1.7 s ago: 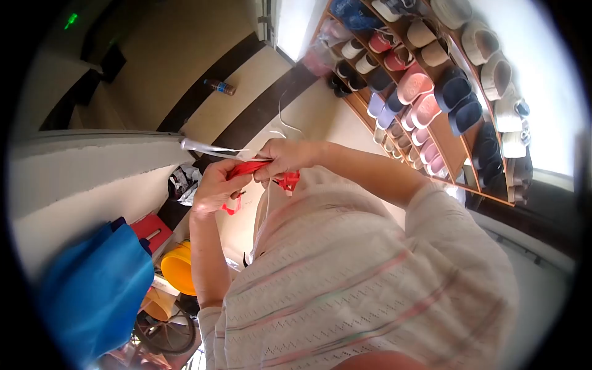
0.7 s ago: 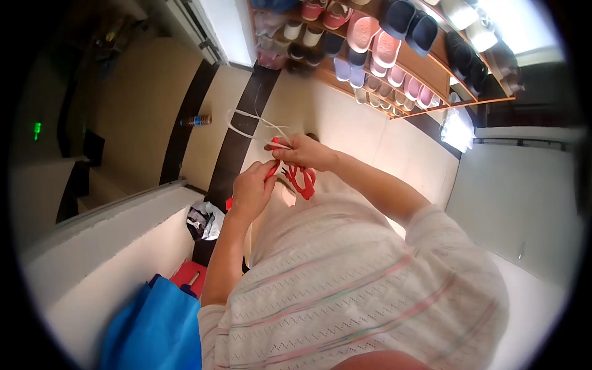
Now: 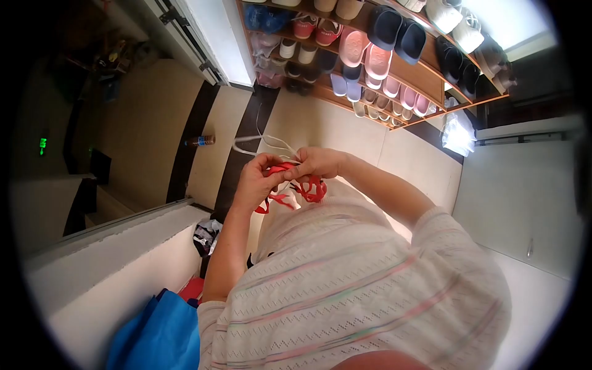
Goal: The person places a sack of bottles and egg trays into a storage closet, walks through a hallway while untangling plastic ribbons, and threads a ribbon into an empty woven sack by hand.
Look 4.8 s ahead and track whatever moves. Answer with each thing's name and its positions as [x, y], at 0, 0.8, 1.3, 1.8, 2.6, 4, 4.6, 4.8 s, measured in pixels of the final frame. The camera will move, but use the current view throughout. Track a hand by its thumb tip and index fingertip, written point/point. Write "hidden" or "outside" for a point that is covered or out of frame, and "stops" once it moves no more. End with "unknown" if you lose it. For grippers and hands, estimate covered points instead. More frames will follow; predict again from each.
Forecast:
red plastic ribbon bundle: [289, 178] [272, 169] [274, 178] [275, 173] [283, 172] [272, 182] [327, 59] [325, 62]
white plastic ribbon: [264, 142] [258, 138] [253, 143] [255, 152] [268, 129] [270, 142] [328, 44] [323, 43]
left hand: [287, 174]/[282, 164] [271, 166]/[270, 154] [280, 158]/[276, 147] [276, 161]/[272, 150] [272, 156]/[272, 149] [273, 147]/[277, 155] [330, 44]/[334, 49] [324, 48]/[330, 50]
right hand: [287, 175]/[291, 181] [278, 165]/[280, 168] [284, 159]/[287, 159] [290, 164]/[286, 159] [279, 161]/[284, 158] [287, 157]/[282, 145] [338, 58]/[326, 49] [335, 49]/[323, 47]

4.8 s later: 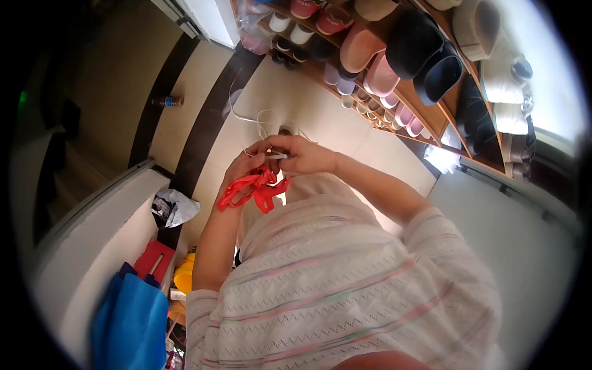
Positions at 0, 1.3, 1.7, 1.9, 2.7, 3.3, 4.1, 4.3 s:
red plastic ribbon bundle: [253, 188] [261, 148] [225, 188] [174, 231] [131, 284] [272, 351] [223, 343] [253, 355]
white plastic ribbon: [265, 139] [266, 106] [229, 159] [201, 207] [193, 289] [291, 344] [273, 341] [272, 351]
left hand: [263, 153]/[277, 146] [266, 124]/[271, 131] [227, 155]/[234, 161] [166, 202]/[175, 205] [117, 280]/[123, 273] [291, 347]/[294, 341] [233, 335]/[232, 331] [271, 353]/[273, 347]
right hand: [278, 166]/[260, 150] [381, 44]/[381, 47] [259, 138]/[252, 138] [228, 209]/[228, 208] [307, 292]/[308, 292] [293, 345]/[295, 342] [306, 348]/[307, 345] [277, 355]/[276, 350]

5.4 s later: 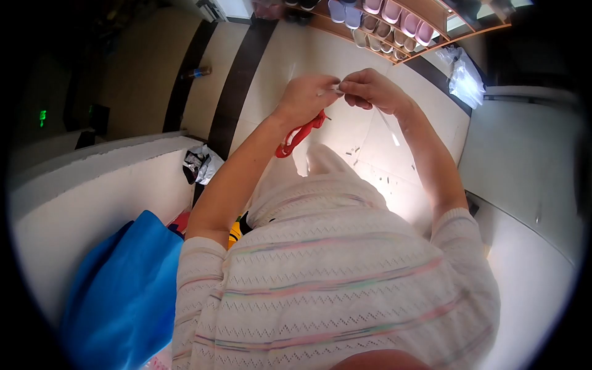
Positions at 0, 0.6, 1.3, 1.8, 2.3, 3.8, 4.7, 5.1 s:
red plastic ribbon bundle: [301, 134] [280, 136] [284, 146] [239, 138] [155, 139] [90, 154] [80, 87] [80, 86]
white plastic ribbon: [339, 90] [341, 91] [331, 102] [317, 90] [286, 73] [116, 111] [91, 43] [83, 35]
left hand: [331, 95]/[333, 82] [312, 98]/[312, 95] [314, 105]/[313, 102] [272, 107]/[272, 104] [182, 101]/[183, 98] [80, 128]/[84, 128] [88, 58]/[92, 60] [83, 56]/[88, 55]
right hand: [344, 87]/[343, 97] [397, 88]/[393, 93] [360, 110]/[359, 112] [436, 88]/[434, 96] [476, 108]/[473, 111] [178, 82]/[184, 93] [91, 32]/[94, 36] [81, 27]/[80, 33]

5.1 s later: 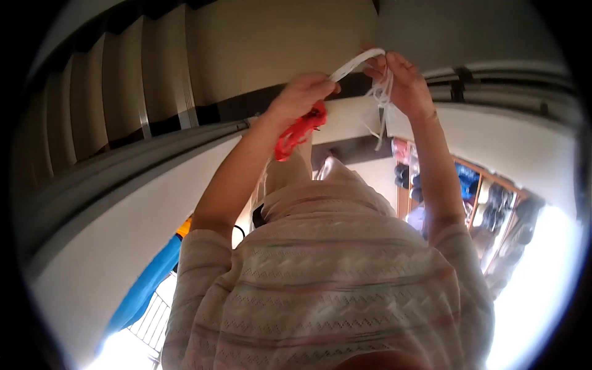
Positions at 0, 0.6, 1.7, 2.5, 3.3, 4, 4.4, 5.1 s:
red plastic ribbon bundle: [299, 131] [292, 120] outside hidden hidden hidden hidden hidden
white plastic ribbon: [368, 57] [376, 35] outside hidden hidden hidden hidden hidden
left hand: [334, 86]/[337, 89] [332, 64]/[336, 77] outside unknown
right hand: [393, 56]/[384, 65] [417, 34]/[408, 42] outside unknown

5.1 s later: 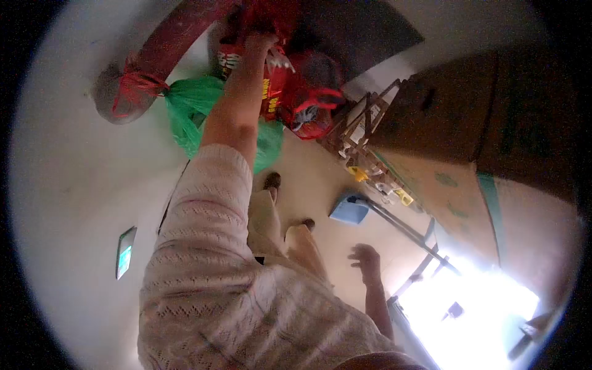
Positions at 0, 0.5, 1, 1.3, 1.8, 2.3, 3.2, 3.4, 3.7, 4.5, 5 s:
blue broom and dustpan set: [352, 209] [352, 209] [352, 209] [353, 175] [355, 173] [371, 188] [425, 215] [431, 222] [432, 223] [429, 225] [429, 215]
left hand: [274, 40]/[267, 40] [263, 38]/[253, 36] [363, 158]/[369, 148] [398, 141]/[406, 134] [389, 133]/[389, 127] [400, 157]/[403, 149] [450, 203]/[451, 192] [456, 214]/[457, 202] [458, 211]/[460, 200] [456, 210]/[458, 202] [456, 206]/[459, 196]
right hand: [361, 250]/[357, 246] [349, 259]/[350, 252] [351, 284]/[350, 280] [348, 288]/[345, 285] [333, 295]/[330, 293] [381, 301]/[379, 298] [393, 305]/[391, 303] [408, 303]/[407, 302] [417, 298]/[415, 296] [419, 292]/[417, 291] [418, 300]/[417, 299]

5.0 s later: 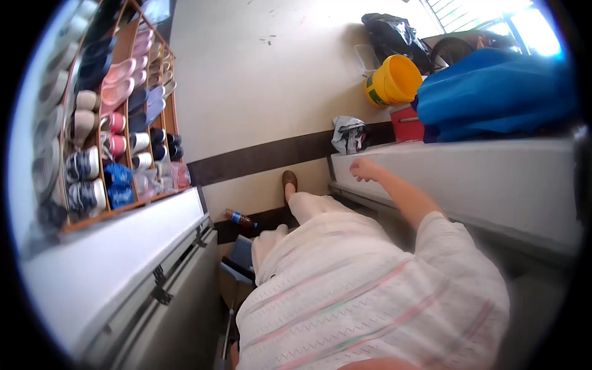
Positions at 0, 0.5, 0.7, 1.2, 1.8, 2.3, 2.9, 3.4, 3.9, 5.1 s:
plastic bottle with blue label: [239, 218] [239, 218] [239, 218] [239, 218] [239, 218] [239, 218] [239, 218] [239, 218] [232, 177] [186, 170]
blue broom and dustpan set: [240, 259] hidden hidden hidden [258, 228] [258, 228] [258, 228] [258, 228] [258, 228] hidden
left hand: [234, 330]/[224, 330] [179, 219]/[177, 216] [173, 86]/[173, 86] outside [307, 8]/[312, 10] [323, 62]/[326, 67] [344, 97]/[345, 102] [294, 144]/[293, 145] [244, 152]/[244, 157] [251, 162]/[249, 163]
right hand: [354, 170]/[353, 171] [347, 139]/[346, 140] [348, 148]/[346, 148] [347, 149]/[345, 150] [238, 166]/[237, 165] [198, 170]/[198, 168] [220, 168]/[219, 167] [226, 167]/[225, 166] [247, 184]/[245, 186] [189, 180]/[188, 186]

